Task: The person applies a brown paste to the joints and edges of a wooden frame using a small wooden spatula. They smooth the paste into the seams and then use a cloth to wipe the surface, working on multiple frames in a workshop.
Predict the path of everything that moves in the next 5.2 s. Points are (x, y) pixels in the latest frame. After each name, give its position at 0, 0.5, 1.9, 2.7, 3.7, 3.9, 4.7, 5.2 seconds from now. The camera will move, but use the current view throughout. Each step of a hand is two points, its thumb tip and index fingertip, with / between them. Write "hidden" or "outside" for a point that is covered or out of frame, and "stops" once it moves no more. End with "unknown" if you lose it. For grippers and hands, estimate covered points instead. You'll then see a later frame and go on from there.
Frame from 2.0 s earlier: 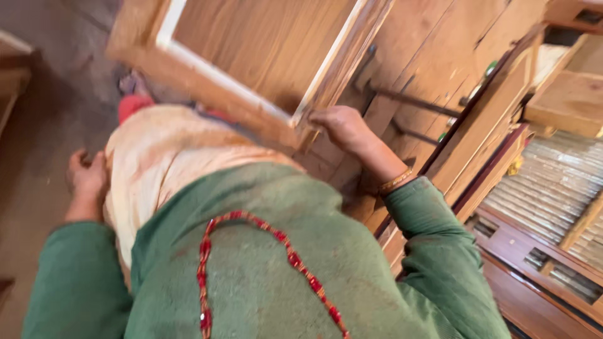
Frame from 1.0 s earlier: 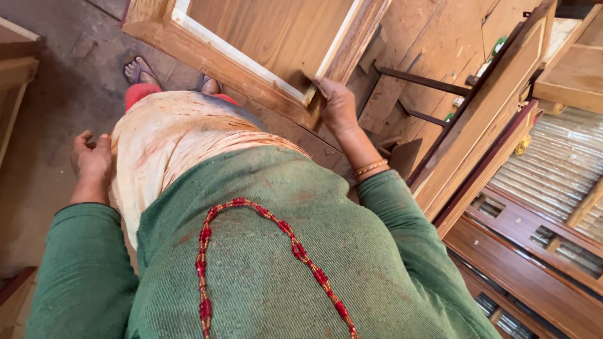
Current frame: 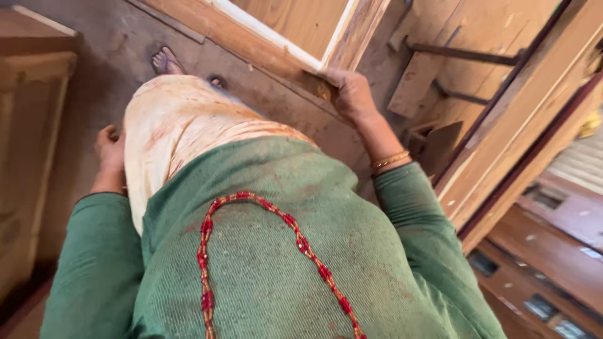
flat rectangular putty scraper with brown paste: (320, 87) (299, 30) (165, 68) (162, 75) (231, 79) (269, 75) (304, 91) (214, 36)
left hand: (125, 123)/(109, 120) (251, 79)/(254, 62) (175, 89)/(177, 93) (172, 98)/(175, 100) (229, 98)/(233, 102) (259, 100)/(267, 97) (286, 103)/(295, 104) (203, 68)/(210, 64)
right hand: (324, 81)/(315, 69) (321, 22)/(311, 13) (338, 117)/(333, 94) (329, 108)/(327, 74) (317, 106)/(316, 91) (324, 108)/(313, 75) (354, 90)/(350, 86) (360, 89)/(352, 83)

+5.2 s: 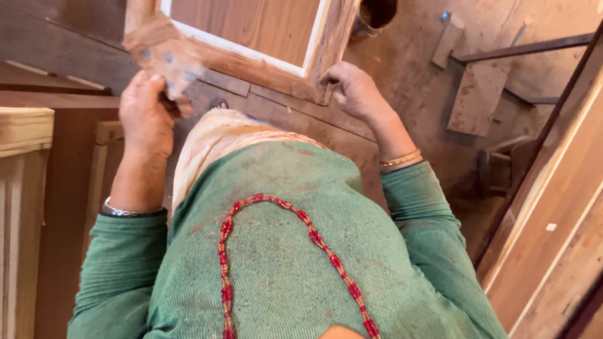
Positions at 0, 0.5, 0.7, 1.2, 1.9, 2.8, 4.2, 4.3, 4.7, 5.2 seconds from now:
flat rectangular putty scraper with brown paste: (165, 55) (164, 71) (165, 75) (190, 21) (244, 14) (388, 87) outside outside outside outside
left hand: (160, 81)/(167, 77) (157, 91)/(166, 83) (157, 91)/(166, 86) (179, 39)/(190, 41) (228, 24)/(237, 31) (377, 90)/(375, 98) outside outside outside outside
right hand: (337, 88)/(325, 82) (318, 114)/(320, 111) (323, 107)/(319, 100) (320, 118)/(322, 98) (339, 148)/(341, 140) (434, 145)/(443, 142) outside outside outside outside

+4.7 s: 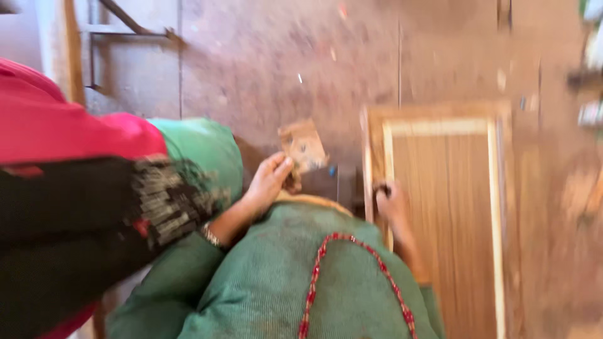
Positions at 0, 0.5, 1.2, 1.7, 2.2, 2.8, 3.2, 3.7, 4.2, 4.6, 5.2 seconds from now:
flat rectangular putty scraper with brown paste: (302, 146) (214, 108) outside outside outside outside outside outside outside outside outside
left hand: (288, 160)/(292, 168) (210, 125)/(217, 129) outside outside outside outside outside outside outside outside outside
right hand: (380, 186)/(376, 181) (273, 77)/(270, 69) outside outside outside outside outside outside outside outside outside

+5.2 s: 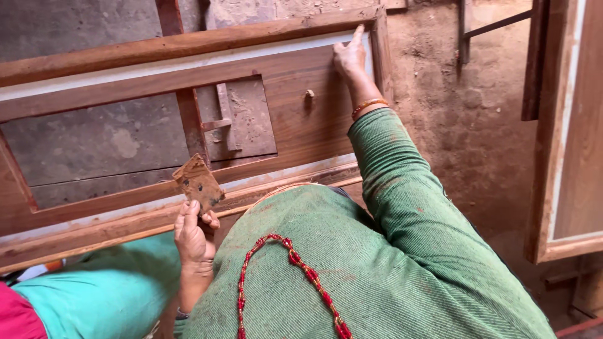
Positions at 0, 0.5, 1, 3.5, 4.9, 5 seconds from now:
flat rectangular putty scraper with brown paste: (199, 183) (204, 170) (211, 172) (215, 199) (236, 200) (237, 197)
left hand: (193, 203)/(194, 207) (200, 190)/(201, 195) (205, 192)/(208, 194) (214, 217)/(215, 219) (233, 218)/(235, 221) (235, 216)/(238, 218)
right hand: (335, 45)/(364, 23) (336, 55)/(350, 37) (306, 49)/(313, 46) (229, 36)/(209, 46) (264, 39)/(226, 44) (284, 39)/(244, 40)

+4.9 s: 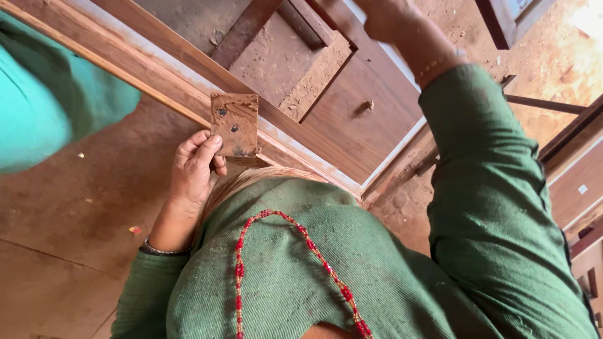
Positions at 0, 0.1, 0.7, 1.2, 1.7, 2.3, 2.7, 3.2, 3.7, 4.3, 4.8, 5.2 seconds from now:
flat rectangular putty scraper with brown paste: (235, 124) (240, 124) (282, 115) (289, 155) (275, 177) (299, 198) (333, 168) (329, 167) (350, 154) (334, 150) stops
left hand: (216, 137)/(215, 142) (222, 137)/(222, 142) (265, 131)/(264, 144) (273, 157)/(270, 165) (259, 174)/(269, 169) (284, 195)/(293, 190) (321, 182)/(323, 185) (331, 180)/(327, 179) (345, 168)/(341, 170) (336, 166)/(331, 167) stops
right hand: (377, 26)/outside (389, 43)/(364, 6) (332, 95)/(331, 73) (315, 141)/(286, 128) (300, 181)/(282, 153) (320, 209)/(314, 175) (421, 196)/(426, 176) (443, 144)/(442, 124) (403, 35)/(386, 18) (389, 18)/(361, 5) (397, 43)/(378, 26) unknown

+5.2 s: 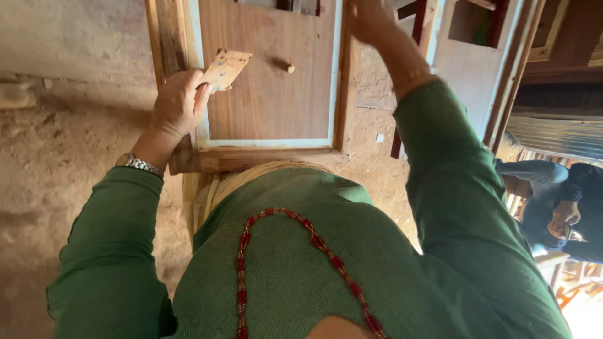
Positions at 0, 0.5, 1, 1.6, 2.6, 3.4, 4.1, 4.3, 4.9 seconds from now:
flat rectangular putty scraper with brown paste: (224, 70) (222, 71) (239, 87) (272, 132) (201, 108) (170, 124) (170, 113) (176, 114) (164, 120)
left hand: (208, 85)/(202, 83) (207, 86)/(201, 83) (226, 102)/(229, 99) (251, 133)/(256, 139) (193, 128)/(197, 128) (168, 143)/(171, 143) (169, 136)/(170, 137) (173, 135)/(175, 138) (163, 141)/(165, 143)

